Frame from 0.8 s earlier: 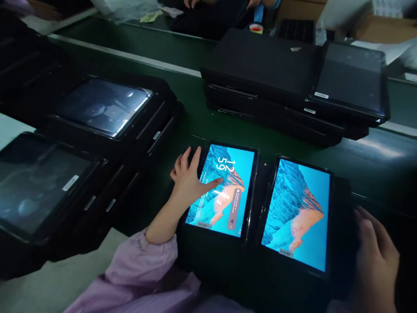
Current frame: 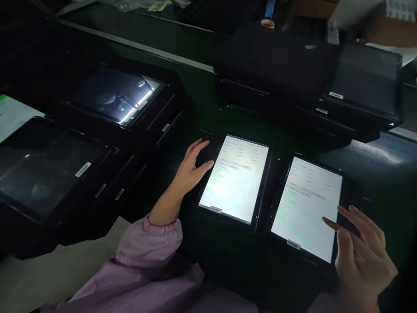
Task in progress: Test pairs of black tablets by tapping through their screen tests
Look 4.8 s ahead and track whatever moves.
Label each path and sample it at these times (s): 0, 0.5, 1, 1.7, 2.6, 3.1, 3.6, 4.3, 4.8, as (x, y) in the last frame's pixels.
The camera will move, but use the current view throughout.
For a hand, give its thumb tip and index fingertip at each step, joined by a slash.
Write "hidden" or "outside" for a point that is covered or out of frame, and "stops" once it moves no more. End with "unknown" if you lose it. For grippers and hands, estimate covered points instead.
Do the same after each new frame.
left hand: (210, 162)/(209, 141) (224, 183)/(205, 149) (216, 199)/(202, 157) (214, 185)/(200, 153) (207, 197)/(200, 159) (207, 197)/(200, 160) (197, 162)/(193, 146) (197, 146)/(201, 143) (197, 147)/(202, 146)
right hand: (334, 227)/(323, 223) (312, 264)/(298, 256) (314, 250)/(304, 240) (300, 253)/(290, 247) (300, 242)/(292, 239) (291, 243)/(284, 239) (345, 217)/(333, 210) (340, 204)/(330, 201) (336, 206)/(327, 201)

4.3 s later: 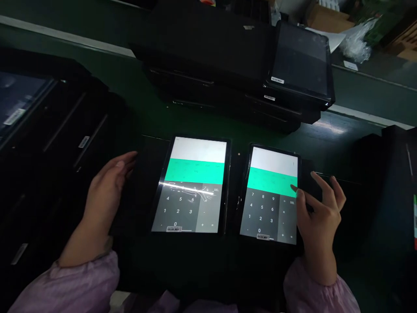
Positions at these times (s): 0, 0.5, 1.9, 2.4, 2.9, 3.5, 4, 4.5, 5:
left hand: (129, 160)/(137, 154) (128, 161)/(138, 157) (126, 161)/(137, 159) (130, 160)/(145, 149) (138, 173)/(153, 162) (173, 181)/(180, 162) (182, 187)/(182, 156) (174, 183)/(178, 157) (166, 175)/(169, 156)
right hand: (295, 190)/(288, 188) (292, 193)/(285, 189) (296, 191)/(288, 186) (282, 196)/(272, 189) (220, 188)/(215, 179) (225, 187)/(221, 182) (207, 199)/(198, 193) (221, 188)/(217, 181) (236, 187)/(229, 179)

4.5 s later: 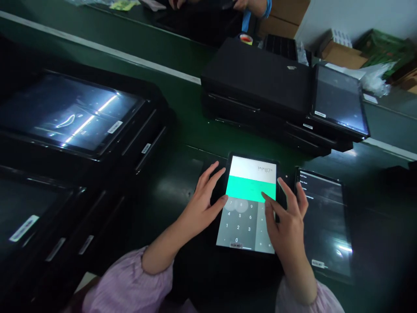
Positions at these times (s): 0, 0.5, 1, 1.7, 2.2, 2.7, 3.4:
left hand: (225, 193)/(226, 169) (218, 185)/(218, 167) (227, 172)/(225, 155) (223, 167)/(222, 153) (224, 167)/(224, 156) (236, 168)/(228, 152) (228, 162)/(230, 151)
right hand: (268, 202)/(261, 195) (283, 204)/(273, 195) unknown

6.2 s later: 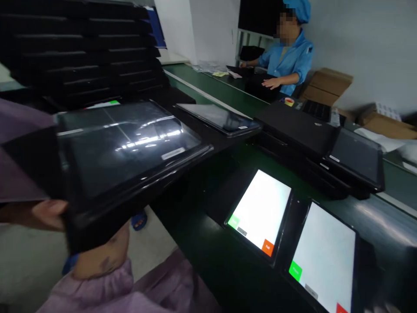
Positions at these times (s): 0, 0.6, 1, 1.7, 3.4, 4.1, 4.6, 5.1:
black foam tray with two tablets: hidden (274, 229) (306, 223) stops

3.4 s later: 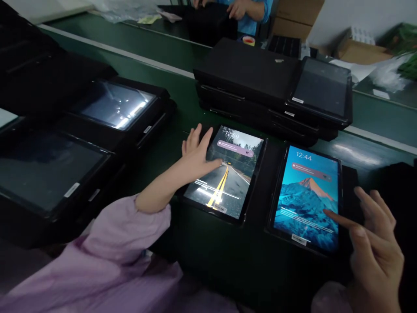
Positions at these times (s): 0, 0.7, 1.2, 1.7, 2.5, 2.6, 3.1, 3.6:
left hand: (220, 158)/(209, 128) (203, 173)/(202, 154) (203, 183)/(201, 155) (204, 174)/(205, 153) (239, 171)/(234, 143) (244, 171)/(240, 143) (267, 146)/(259, 140) (266, 145)/(260, 146)
right hand: (348, 224)/(324, 218) (355, 223)/(337, 207) unknown

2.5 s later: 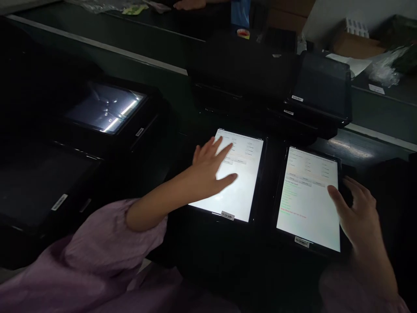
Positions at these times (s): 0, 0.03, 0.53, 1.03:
left hand: (239, 173)/(233, 144) (245, 173)/(238, 144) (266, 146)/(258, 140) (266, 145)/(259, 146)
right hand: (325, 186)/(335, 179) (323, 184)/(335, 177) (321, 183)/(334, 179) (325, 184)/(338, 187)

